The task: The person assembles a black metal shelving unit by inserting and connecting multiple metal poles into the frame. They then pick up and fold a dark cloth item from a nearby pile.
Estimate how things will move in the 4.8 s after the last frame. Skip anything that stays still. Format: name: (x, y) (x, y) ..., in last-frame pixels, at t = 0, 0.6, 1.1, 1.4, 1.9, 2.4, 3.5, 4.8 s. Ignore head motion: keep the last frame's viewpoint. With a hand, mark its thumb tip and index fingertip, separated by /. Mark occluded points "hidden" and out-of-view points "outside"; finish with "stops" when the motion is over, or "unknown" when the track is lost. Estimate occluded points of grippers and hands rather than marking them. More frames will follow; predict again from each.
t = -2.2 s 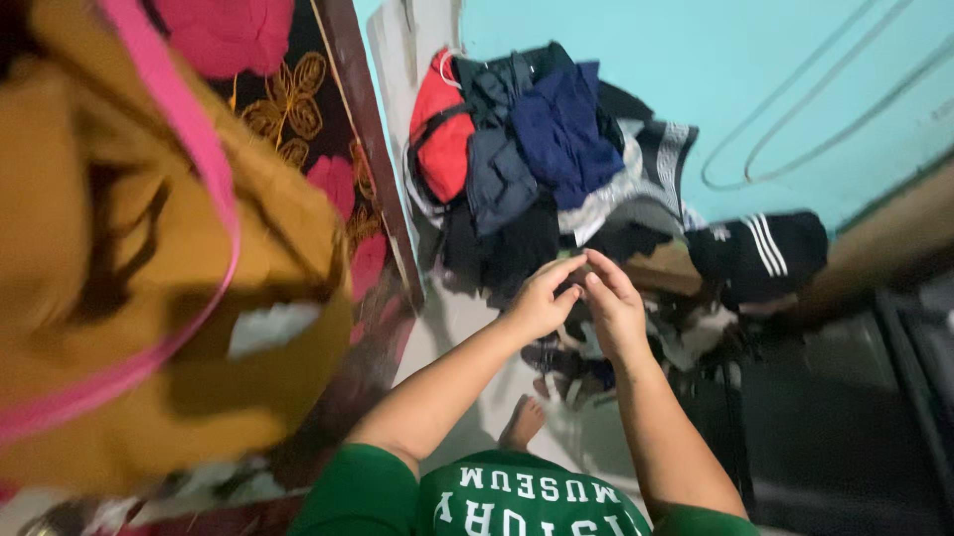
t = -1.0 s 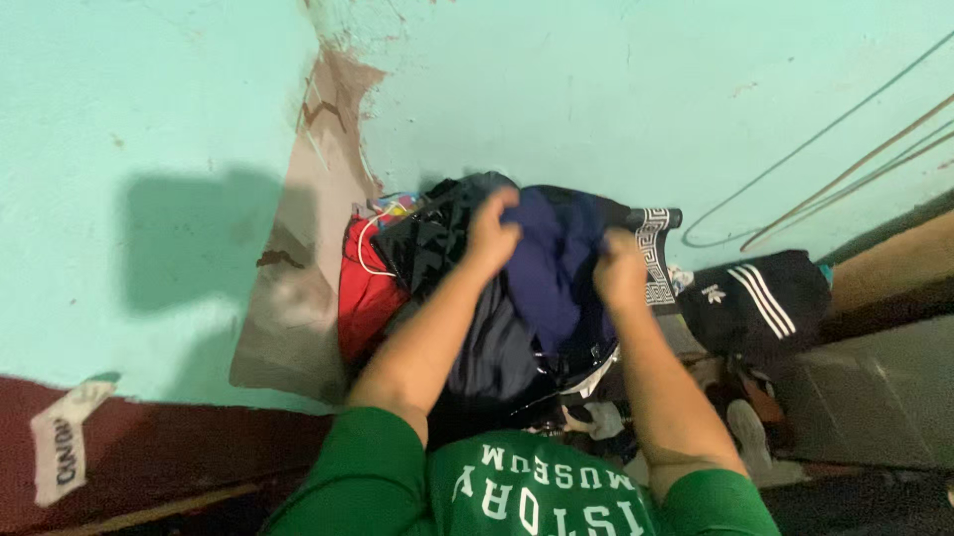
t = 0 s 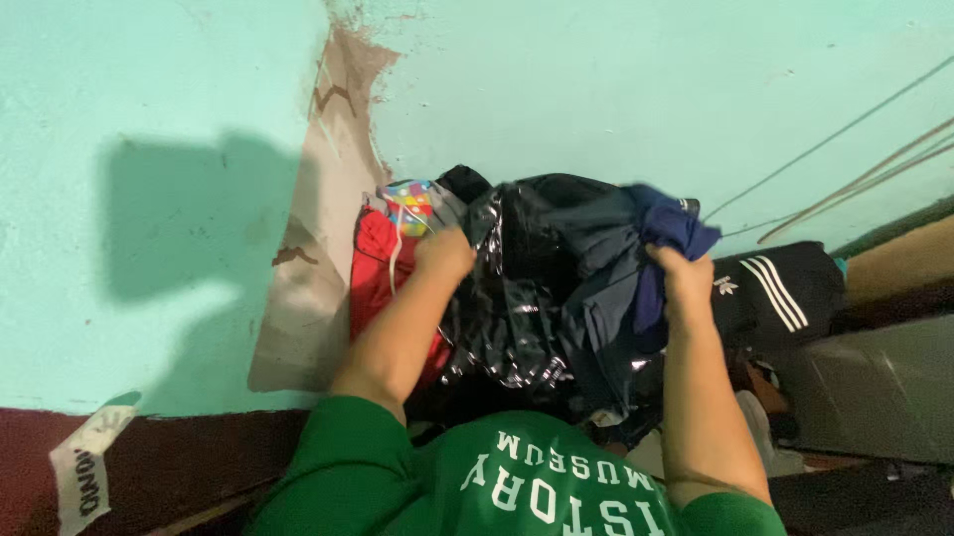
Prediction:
navy and grey garments: (644, 268) (627, 284) (755, 262) (812, 279) (624, 293) (650, 275) (532, 194) hidden
glossy black jacket: (514, 290) (506, 293) (601, 238) (655, 237) (520, 231) (529, 214) hidden hidden
left hand: (471, 254)/(454, 241) (474, 266)/(454, 259) (564, 186)/(568, 143) (604, 161)/(606, 121) (494, 138)/(482, 106) (641, 261)/(648, 226) (698, 399)/(722, 369) (627, 362)/(632, 341)
right hand: (654, 247)/(664, 231) (614, 307)/(654, 267) (784, 251)/(818, 236) (828, 281)/(856, 264) (618, 307)/(650, 283) (731, 342)/(745, 315) (800, 405)/(792, 379) (769, 398)/(764, 385)

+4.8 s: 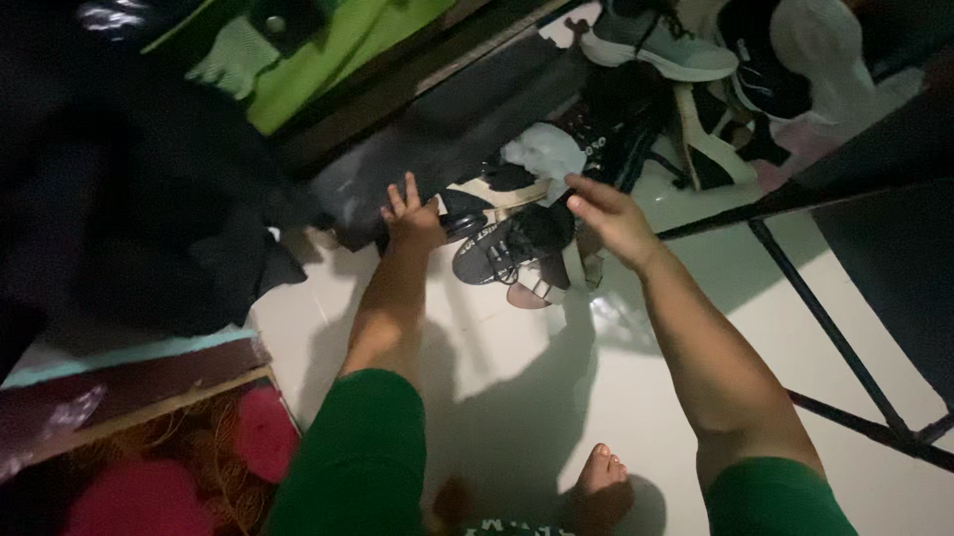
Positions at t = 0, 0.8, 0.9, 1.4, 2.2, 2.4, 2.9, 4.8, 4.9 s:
dark grey fabric panel: (440, 134) (531, 253) (539, 254) (538, 312) (535, 300) (548, 301) (534, 350) (547, 248) (537, 255)
black block-heel shoe: (459, 225) (459, 225) (459, 225) (434, 270) (413, 283) stops
light grey sneaker with black laces: hidden (511, 96) (511, 96) (511, 96) (539, 98) (540, 109) (522, 210) stops
left hand: (443, 233)/(437, 202) (483, 256)/(494, 245) (462, 242)/(461, 205) (490, 290)/(493, 273) (528, 180)/(524, 122) (520, 145)/(502, 130) (509, 310)/(511, 278) (424, 267)/(417, 245) (416, 256)/(407, 236)
right hand: (570, 201)/(567, 179) (576, 262)/(582, 251) (582, 258)/(586, 236) (588, 297)/(586, 267) (599, 296)/(585, 267) (593, 283)/(602, 250) (576, 345)/(567, 328) (555, 257)/(539, 272) (543, 260)/(528, 278)

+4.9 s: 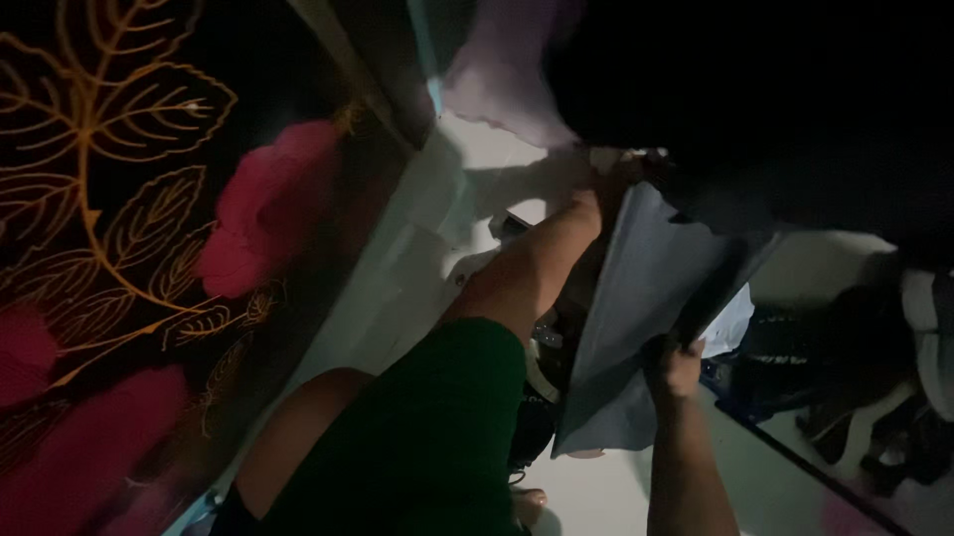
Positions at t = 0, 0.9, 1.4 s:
dark grey fabric panel: (656, 313) (599, 301) (768, 267)
left hand: (607, 217)/(617, 195) (647, 226)/(654, 202) (608, 289)/(616, 265)
right hand: (706, 332)/(684, 332) (641, 348)/(668, 319) (778, 355)/(827, 358)

